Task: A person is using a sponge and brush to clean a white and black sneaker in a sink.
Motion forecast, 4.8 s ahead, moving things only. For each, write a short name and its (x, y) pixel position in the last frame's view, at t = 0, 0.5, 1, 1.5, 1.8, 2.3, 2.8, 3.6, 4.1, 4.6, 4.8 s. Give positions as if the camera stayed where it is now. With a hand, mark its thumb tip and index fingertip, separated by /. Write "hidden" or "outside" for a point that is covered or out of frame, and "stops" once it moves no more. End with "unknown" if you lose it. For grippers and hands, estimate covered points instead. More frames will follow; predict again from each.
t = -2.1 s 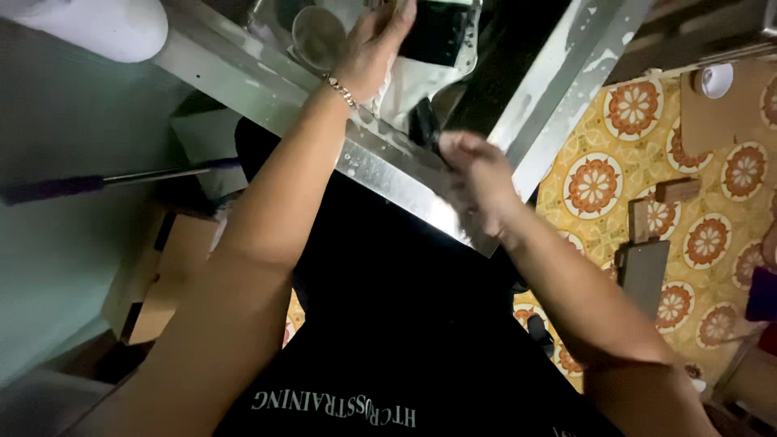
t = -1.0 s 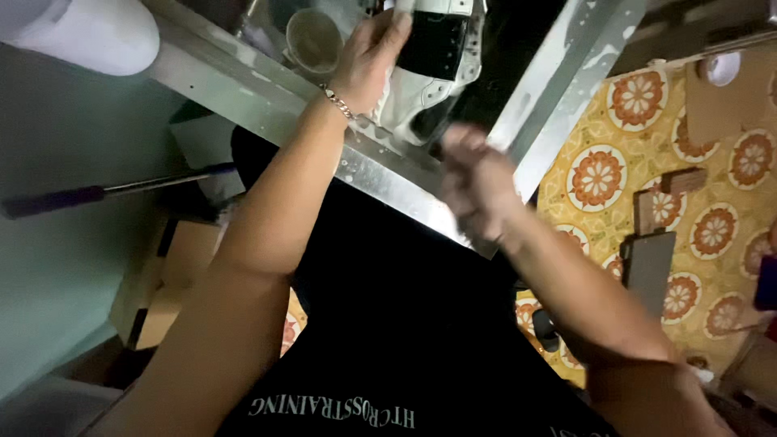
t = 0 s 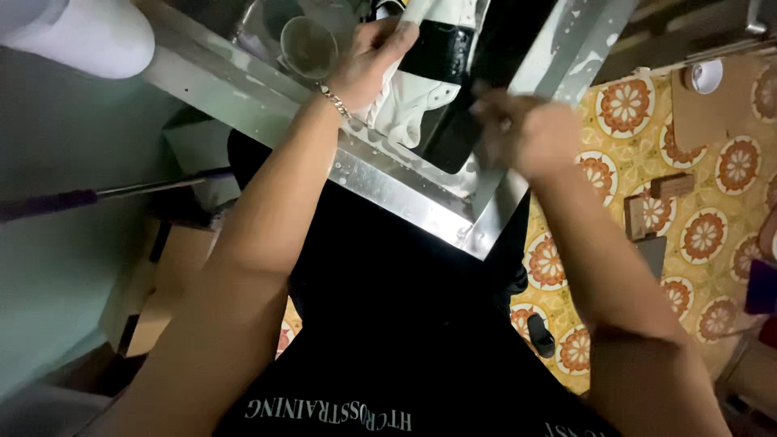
white and black sneaker: (431, 61) (427, 59) (436, 52) (436, 68) (415, 71) (398, 43) (390, 50) (361, 65) (425, 164) (438, 187) (439, 188)
black scrub brush: (459, 107) (462, 107) (421, 124) (439, 132) (464, 59) (557, 83) (547, 91) (488, 137) (442, 140) (433, 165) (417, 133)
left hand: (410, 31)/(418, 44) (407, 36)/(427, 26) (400, 28)/(416, 28) (402, 29)/(428, 21) (372, 12)/(386, 19) outside (278, 20)/outside (310, 46)/(343, 26) (390, 178)/(387, 126) (365, 171)/(378, 176) (364, 170)/(374, 174)
right hand: (479, 113)/(472, 100) (467, 129)/(463, 118) (440, 135)/(437, 154) (453, 146)/(451, 135) (490, 108)/(489, 82) (557, 140)/(564, 124) (541, 146)/(549, 127) (515, 186)/(526, 165) (465, 151)/(460, 131) (449, 198)/(449, 180) (436, 190)/(433, 167)

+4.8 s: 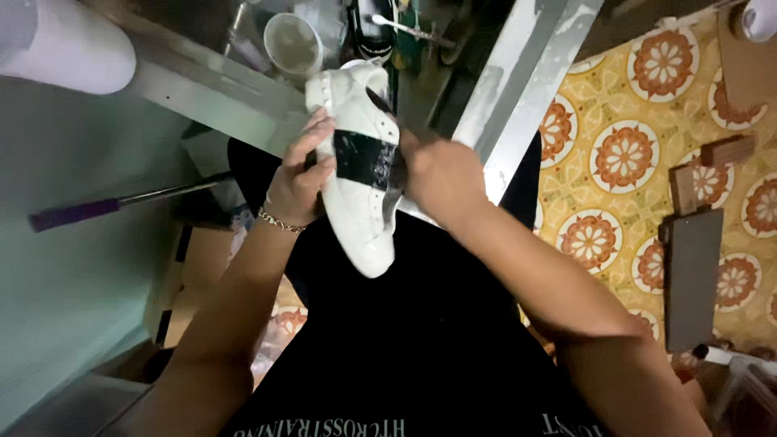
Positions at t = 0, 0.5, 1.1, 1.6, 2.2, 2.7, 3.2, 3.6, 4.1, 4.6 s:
white and black sneaker: (361, 164) (347, 163) (350, 158) (288, 108) outside outside stops
black scrub brush: (388, 115) (385, 127) (391, 132) (452, 47) (433, 11) hidden hidden hidden hidden hidden
left hand: (336, 158)/(339, 160) (322, 159)/(324, 153) (314, 161)/(309, 145) (317, 130)/(294, 99) outside outside (381, 1)/outside (367, 15)/outside outside (356, 11)/outside
right hand: (413, 172)/(409, 149) (416, 185)/(406, 151) (420, 178)/(410, 158) (455, 84)/(461, 57) (450, 34)/(460, 24) (458, 2)/outside (431, 14)/(438, 10) (425, 61)/(436, 66) (426, 20)/(437, 29) (372, 38)/outside

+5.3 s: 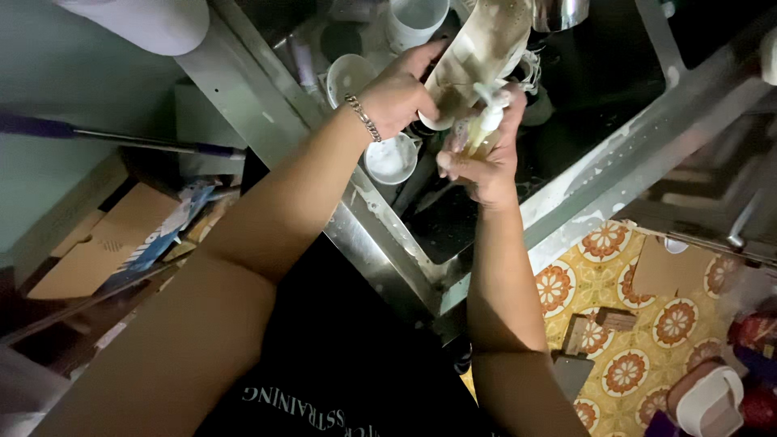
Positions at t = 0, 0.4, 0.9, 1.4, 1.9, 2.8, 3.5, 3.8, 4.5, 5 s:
white shoe insole: (481, 55) (472, 55) (436, 52) (444, 49) (464, 180) (473, 264) (474, 257) (475, 255) stops
small spray bottle of yellow liquid: (484, 125) (496, 118) (487, 99) hidden hidden hidden hidden hidden hidden hidden
yellow sponge scrubber: hidden hidden hidden hidden (585, 169) (520, 222) (507, 216) (506, 217) (492, 241) (491, 246)
left hand: (438, 121)/(470, 53) (446, 112)/(467, 59) (429, 38)/(437, 24) (432, 98)/(441, 52) (435, 213)/(436, 190) (443, 307)/(452, 253) (444, 296)/(457, 287) stops
right hand: (438, 161)/(498, 94) (451, 143)/(522, 76) (483, 131)/(482, 127) (451, 96)/(468, 50) (554, 171)/(579, 163) (515, 247)/(514, 235) (512, 247)/(510, 238) (515, 250)/(510, 237) (503, 263)/(507, 257) (510, 266)/(504, 256)

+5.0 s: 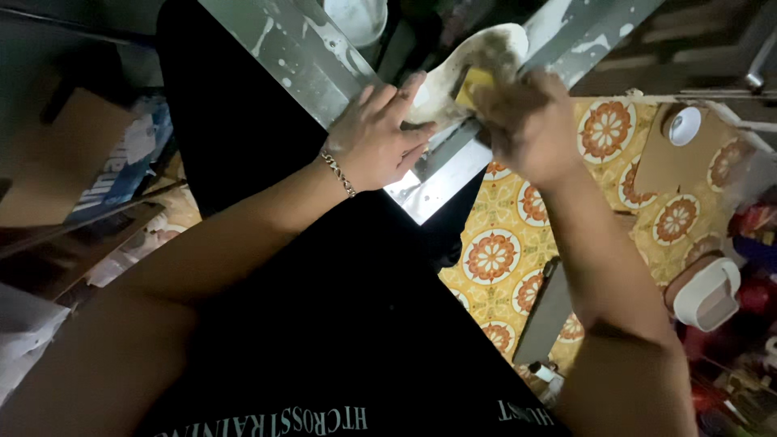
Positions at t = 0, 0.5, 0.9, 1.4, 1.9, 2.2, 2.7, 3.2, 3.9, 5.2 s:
yellow sponge scrubber: (475, 89) (506, 57) (467, 98) (469, 86) (498, 67) (498, 71) (497, 75) (456, 88) (531, 32) (461, 84)
right hand: (496, 98)/(488, 85) (508, 82)/(504, 70) (488, 110)/(476, 94) (493, 89)/(475, 80) (492, 102)/(480, 91) (489, 90)/(486, 81) (480, 118)/(473, 100) (464, 108)/(454, 93) (514, 47)/(523, 39) (477, 94)/(461, 86)

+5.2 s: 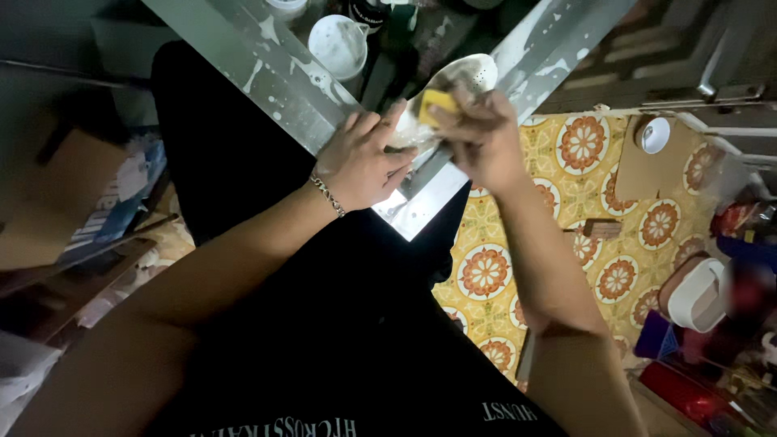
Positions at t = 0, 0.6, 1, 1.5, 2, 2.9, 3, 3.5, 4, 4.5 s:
yellow sponge scrubber: (437, 108) (464, 94) (465, 96) (464, 103) (425, 129) (460, 106) (438, 116) (471, 101) (433, 127) (419, 150)
left hand: (412, 163)/(413, 157) (408, 166)/(409, 162) (408, 168)/(411, 161) (408, 162)/(397, 158) (402, 162)/(392, 133) stops
right hand: (453, 116)/(437, 110) (454, 122)/(446, 111) (472, 115)/(457, 105) (464, 130)/(456, 128) (441, 148)/(418, 139) (460, 139)/(455, 138) (453, 131)/(446, 137) (460, 135)/(451, 132) (431, 145)/(419, 133) (437, 149)/(419, 152)

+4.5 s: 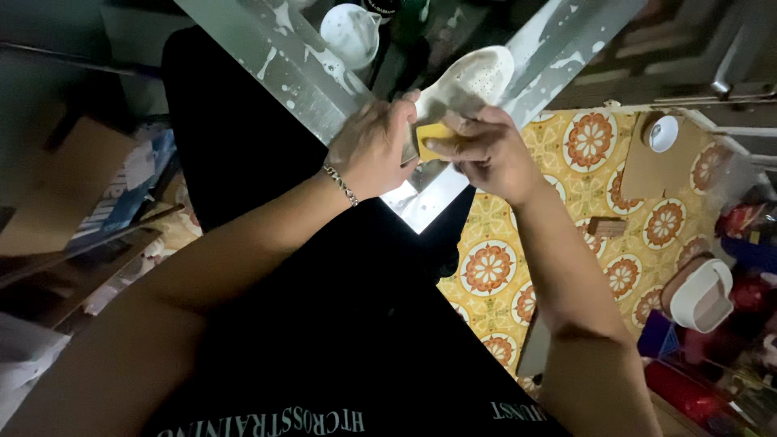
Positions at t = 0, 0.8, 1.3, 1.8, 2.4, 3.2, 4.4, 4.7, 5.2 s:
white shoe insole: (454, 97) (444, 103) (446, 103) (452, 102) (442, 113) (448, 107) (459, 90) (460, 89) (457, 98)
yellow sponge scrubber: (433, 141) (469, 92) (459, 107) (439, 109) (448, 97) (470, 72) (430, 101) (432, 99) (502, 42)
right hand: (451, 141)/(433, 143) (466, 111)/(457, 108) (469, 130)/(459, 129) (458, 123)/(448, 105) (457, 100)/(448, 96) (492, 82)/(474, 70) (458, 112)/(455, 116) (497, 55)/(496, 42) (490, 70)/(487, 63)

